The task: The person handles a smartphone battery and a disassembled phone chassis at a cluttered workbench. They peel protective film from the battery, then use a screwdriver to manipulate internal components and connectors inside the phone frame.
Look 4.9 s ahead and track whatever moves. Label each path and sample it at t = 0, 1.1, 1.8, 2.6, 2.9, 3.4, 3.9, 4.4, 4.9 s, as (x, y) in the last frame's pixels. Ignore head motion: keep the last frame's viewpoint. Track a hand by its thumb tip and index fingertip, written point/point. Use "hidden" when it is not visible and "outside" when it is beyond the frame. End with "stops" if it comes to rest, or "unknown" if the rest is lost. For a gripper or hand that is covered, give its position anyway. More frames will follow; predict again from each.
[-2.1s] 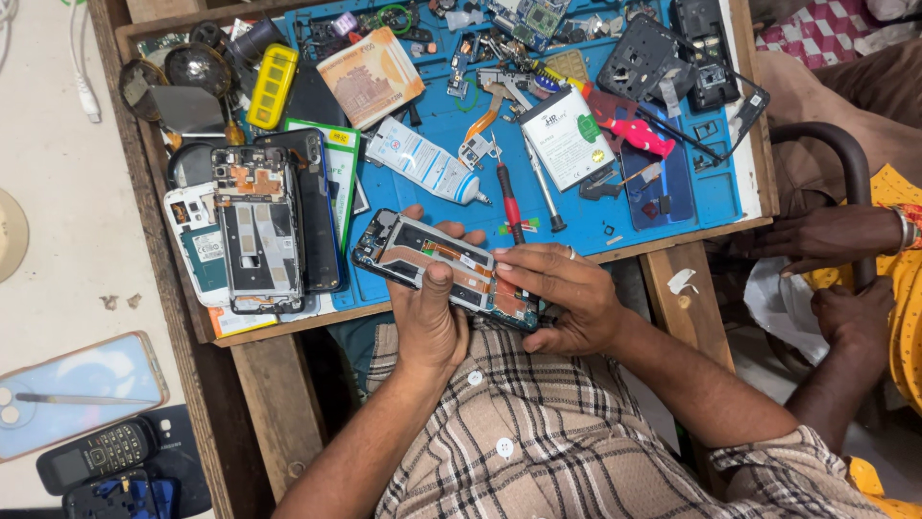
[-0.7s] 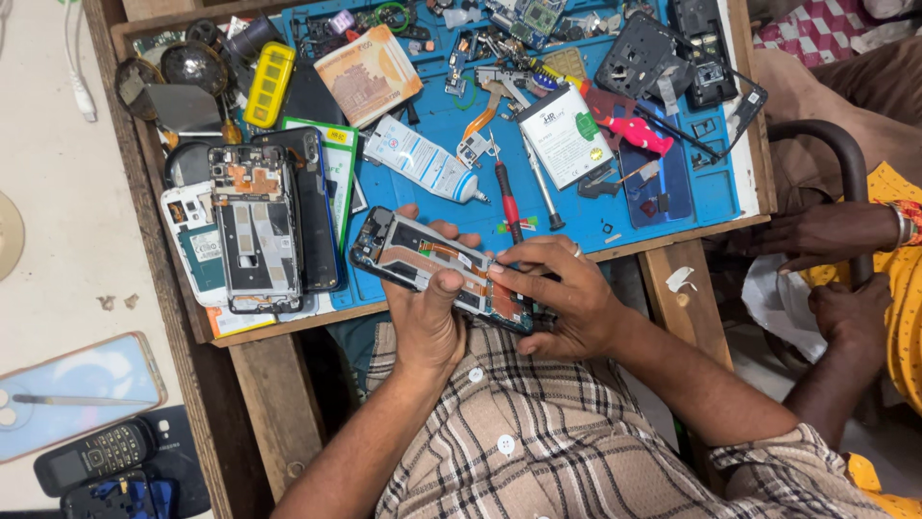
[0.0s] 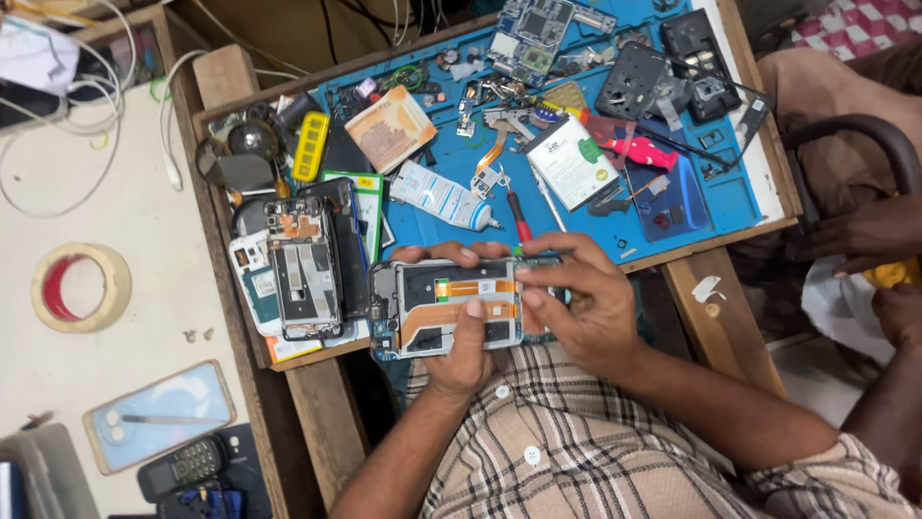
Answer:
open phone chassis with copper foil and orange flex cable: (454, 304) (551, 300) (551, 297) (549, 295) (551, 290) (546, 285) stops
left hand: (481, 300)/(425, 252) (545, 298)/(548, 243) (547, 296)/(539, 236) (546, 294)/(533, 233) (551, 298)/(532, 236) (550, 299)/(525, 234) (544, 300)/(518, 235) (548, 302)/(513, 236) (548, 302)/(510, 239)
right hand: (531, 293)/(525, 275) (554, 278)/(526, 223) (554, 284)/(533, 224) (553, 276)/(530, 217) (557, 280)/(535, 228) (561, 277)/(540, 231) (554, 279)/(536, 231) (561, 284)/(540, 234) (560, 288)/(541, 232)

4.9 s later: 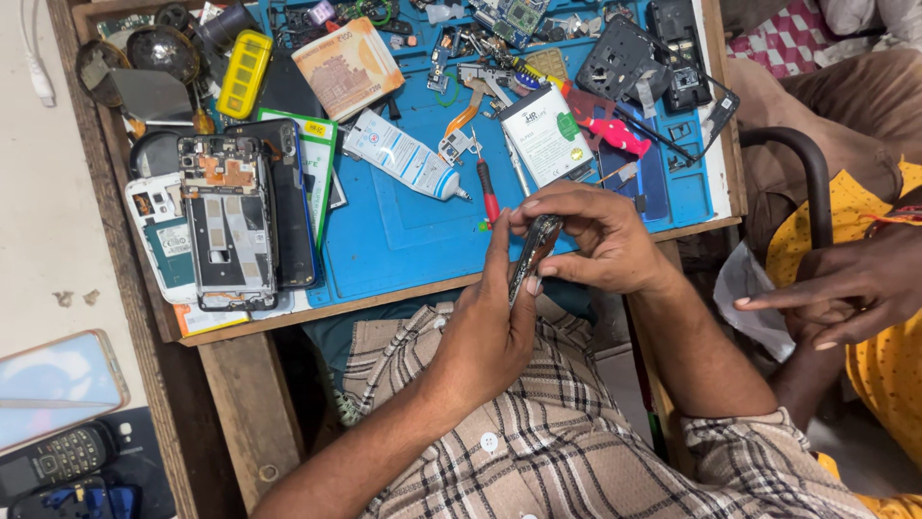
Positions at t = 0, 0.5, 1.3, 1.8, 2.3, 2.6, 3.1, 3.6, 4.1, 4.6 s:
open phone chassis with copper foil and orange flex cable: (529, 265) (535, 268) (533, 266) (532, 269) (525, 280) (531, 281) (531, 282) (524, 284) (522, 289) (516, 287)
left hand: (531, 285)/(494, 214) (539, 292)/(497, 215) (532, 291)/(493, 213) (532, 283)/(496, 204) (520, 267)/(527, 222) (527, 276)/(514, 210) (529, 276)/(514, 209) (519, 290)/(517, 231) (514, 303)/(515, 246) (509, 272)/(518, 253)
right hand: (545, 271)/(531, 209) (556, 264)/(542, 213) (545, 267)/(538, 214) (537, 266)/(522, 212) (541, 261)/(548, 209) (543, 264)/(529, 199) (534, 264)/(523, 202) (527, 272)/(516, 192) (526, 264)/(523, 195) (518, 271)/(518, 204)

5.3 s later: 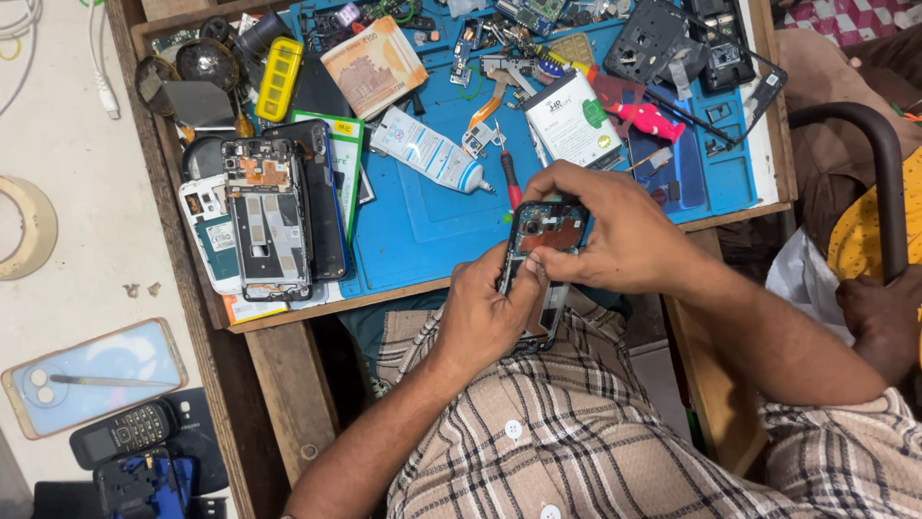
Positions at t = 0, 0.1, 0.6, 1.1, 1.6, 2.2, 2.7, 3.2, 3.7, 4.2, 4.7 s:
open phone chassis with copper foil and orange flex cable: (539, 275) (539, 276) (532, 278) (531, 277) (533, 276) (473, 243) (471, 236) (487, 242) (492, 246) stops
left hand: (534, 262)/(543, 252) (534, 262)/(542, 251) (524, 285)/(528, 249) (523, 281)/(529, 242) (522, 260)/(535, 230) (456, 230)/(469, 190) (449, 232)/(465, 182) (478, 279)/(475, 201) (497, 279)/(481, 202) (488, 258)/(481, 203) (486, 248)/(485, 208)
right hand: (540, 258)/(535, 200) (538, 262)/(534, 201) (525, 261)/(523, 206) (528, 262)/(518, 206) (524, 263)/(514, 198) (518, 254)/(519, 207) (472, 334)/(471, 266) (471, 336)/(480, 251) (475, 345)/(487, 251) (480, 330)/(486, 247) (495, 318)/(499, 246)

